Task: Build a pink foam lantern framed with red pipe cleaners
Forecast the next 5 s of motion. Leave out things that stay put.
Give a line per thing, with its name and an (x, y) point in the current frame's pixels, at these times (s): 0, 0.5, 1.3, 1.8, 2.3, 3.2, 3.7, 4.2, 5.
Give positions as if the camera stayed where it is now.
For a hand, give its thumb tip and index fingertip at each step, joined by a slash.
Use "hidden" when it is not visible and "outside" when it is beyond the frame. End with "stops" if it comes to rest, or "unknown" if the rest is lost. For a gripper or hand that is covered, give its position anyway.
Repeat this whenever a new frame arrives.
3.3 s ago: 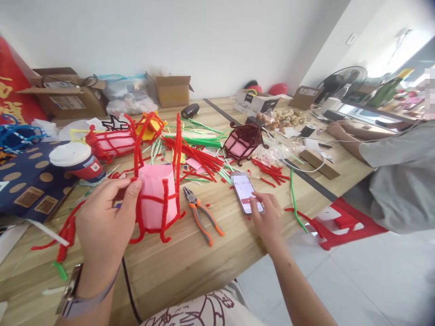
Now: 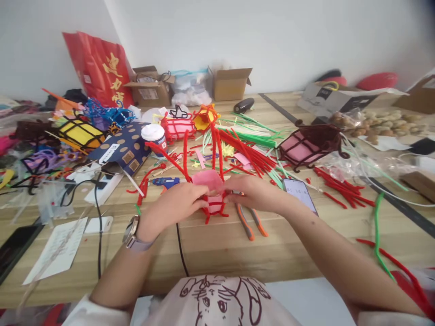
pink foam lantern with red pipe cleaner frame and long loose ends: (212, 193) (209, 190) (209, 186) (222, 197) (223, 208) (213, 220) (194, 197) (215, 193) (224, 184)
pliers with orange and grey handles: (245, 212) (245, 212) (245, 212) (245, 212) (245, 212) (245, 212) (240, 201) (308, 216) (280, 224)
left hand: (203, 200)/(204, 203) (204, 197)/(200, 203) (216, 180)/(216, 183) (216, 187)/(221, 197) (223, 201)/(228, 176) (218, 202)/(218, 203) (198, 188)/(195, 189) (215, 185)/(222, 188) (230, 177)/(231, 179)
right hand: (226, 197)/(213, 198) (222, 194)/(216, 198) (213, 209)/(204, 206) (222, 198)/(221, 183) (222, 194)/(232, 198) (229, 195)/(230, 197) (242, 218)/(246, 208) (322, 229)/(295, 220) (285, 249)/(267, 230)

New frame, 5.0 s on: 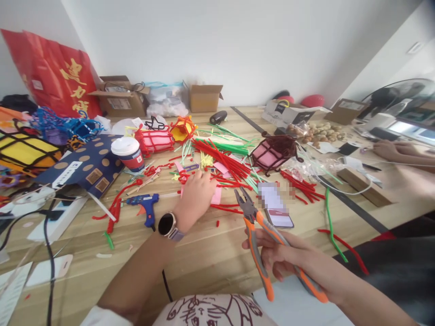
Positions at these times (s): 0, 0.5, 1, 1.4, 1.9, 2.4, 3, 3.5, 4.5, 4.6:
pink foam lantern with red pipe cleaner frame and long loose ends: (206, 196) (207, 201) (208, 198) (207, 202) (203, 198) (197, 199) (196, 198) (201, 207) stops
pliers with orange and grey handles: (260, 230) (253, 232) (253, 221) (248, 215) (258, 214) (256, 224) (252, 213) (255, 221) (243, 215) (244, 215)
left hand: (211, 188)/(212, 189) (209, 188)/(208, 194) (212, 193)/(209, 198) (217, 193)/(214, 199) (214, 189)/(212, 196) unknown
right hand: (266, 254)/(249, 237) (260, 257)/(245, 247) (262, 245)/(254, 239) (251, 235)/(247, 230) (265, 236)/(249, 225) (259, 251)/(239, 235) (251, 230)/(239, 223) (267, 246)/(261, 240) (245, 228)/(240, 225) (245, 229)/(240, 225)

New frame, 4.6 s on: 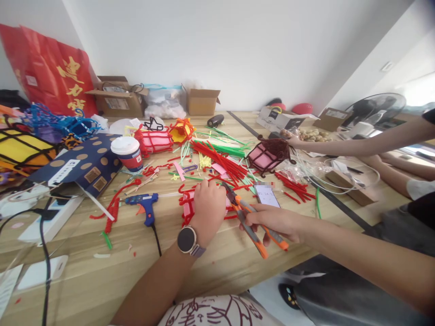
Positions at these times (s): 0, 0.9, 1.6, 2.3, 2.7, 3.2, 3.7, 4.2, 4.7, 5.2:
pink foam lantern with red pipe cleaner frame and long loose ends: (200, 203) (201, 203) (208, 212) (207, 226) (204, 226) (208, 222) (210, 222) (209, 216) (213, 212) (206, 227)
pliers with orange and grey handles: (244, 212) (245, 213) (243, 209) (239, 202) (235, 202) (231, 199) (232, 202) (236, 204) stops
left hand: (220, 192)/(219, 196) (220, 193)/(220, 197) (225, 163)/(213, 181) (231, 173)/(212, 187) (226, 173)/(207, 187) (210, 196)/(205, 201) (210, 193)/(212, 201) (212, 192)/(213, 203) (215, 181)/(206, 197) (235, 175)/(215, 189)
right hand: (245, 225)/(240, 222) (244, 225)/(242, 225) (245, 230)/(240, 222) (242, 211)/(236, 208) (237, 209)/(241, 212) (233, 211)/(237, 214) (227, 214)/(238, 218) (232, 219)/(237, 223) (237, 216)/(250, 223) (238, 213)/(242, 218)

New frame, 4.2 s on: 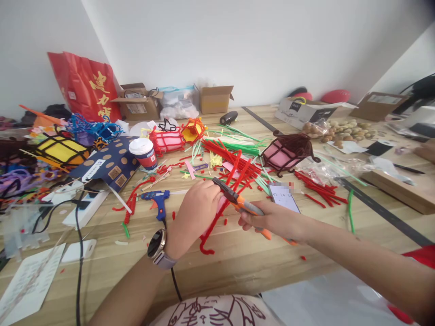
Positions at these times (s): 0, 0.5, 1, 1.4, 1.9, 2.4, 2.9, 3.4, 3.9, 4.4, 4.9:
pink foam lantern with red pipe cleaner frame and long loose ends: (212, 216) (215, 211) (208, 225) (211, 215) (216, 212) (211, 210) (210, 212) (211, 215) (206, 214) (206, 211) (197, 204)
pliers with orange and grey handles: (243, 205) (248, 206) (247, 206) (242, 200) (243, 197) (241, 198) (239, 193) (244, 201) (260, 199) (237, 195) (239, 194)
left hand: (218, 191)/(219, 202) (220, 181)/(212, 196) (241, 175)/(221, 188) (233, 168)/(218, 181) (223, 188)/(220, 197) (220, 187)/(221, 200) (218, 185)/(218, 199) (217, 185)/(217, 195) (212, 186)/(212, 193) (212, 197)/(217, 191) (213, 210)/(214, 213)
right hand: (238, 220)/(244, 224) (244, 217)/(258, 225) (245, 214)/(251, 220) (243, 207)/(249, 212) (243, 207)/(250, 212) (239, 207)/(247, 211) (239, 204)/(246, 208) (237, 211)/(241, 216) (250, 205)/(256, 213) (225, 210)/(223, 203) (227, 209)/(226, 201)

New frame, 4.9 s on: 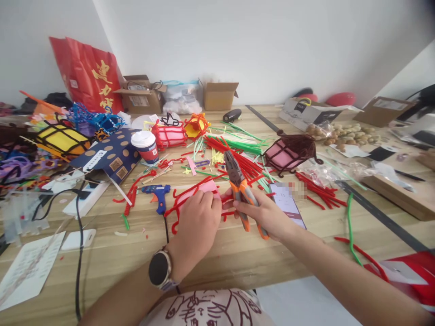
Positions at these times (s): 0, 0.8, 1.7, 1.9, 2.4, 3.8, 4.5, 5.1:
pink foam lantern with red pipe cleaner frame and long loose ends: (198, 199) (207, 195) (205, 195) (205, 195) (204, 194) (204, 195) (204, 195) (214, 203)
pliers with orange and grey handles: (241, 191) (263, 200) (251, 197) (249, 195) (248, 198) (247, 201) (247, 202) (245, 205)
left hand: (214, 206)/(215, 209) (224, 182)/(224, 187) (229, 183)/(229, 187) (230, 183)/(229, 187) (229, 184)/(229, 187) (228, 185)/(228, 189) (227, 186)/(229, 190) (234, 163)/(225, 173)
right hand: (229, 205)/(228, 197) (255, 213)/(260, 214) (241, 204)/(247, 206) (243, 205)/(246, 207) (242, 204)/(249, 213) (240, 206)/(242, 211) (237, 208)/(243, 211) (240, 213)/(242, 218)

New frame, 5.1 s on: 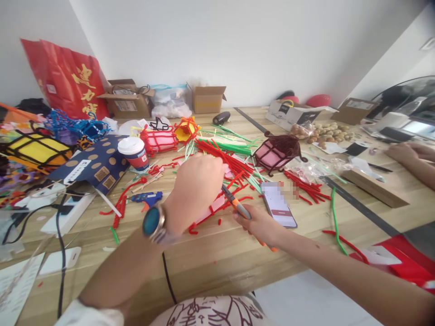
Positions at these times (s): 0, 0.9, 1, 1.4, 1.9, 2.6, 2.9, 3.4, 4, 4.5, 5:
pink foam lantern with red pipe cleaner frame and long loose ends: (207, 208) (200, 213) (200, 213) (198, 214) (197, 216) (199, 216) (198, 212) (190, 210) (191, 207) (193, 206) (196, 208)
pliers with orange and grey handles: (238, 206) (236, 208) (236, 207) (235, 208) (236, 209) (235, 211) (235, 209) (233, 208) (229, 205) stops
left hand: (224, 166)/(216, 177) (243, 182)/(225, 186) (242, 183)/(225, 187) (242, 185)/(224, 188) (240, 187)/(224, 189) (242, 180)/(222, 188) (220, 197)/(214, 198) (215, 197)/(214, 201) (214, 192)/(213, 197) (212, 189)/(214, 196) (212, 191)/(214, 200)
right hand: (234, 215)/(236, 220) (232, 216)/(237, 220) (232, 215)/(237, 219) (232, 216)/(237, 219) (232, 216)/(238, 221) (234, 222)/(239, 225) (232, 219)/(239, 223) (229, 218)/(236, 223) (225, 215)/(231, 221) (225, 212)/(227, 216) (230, 216)/(228, 211)

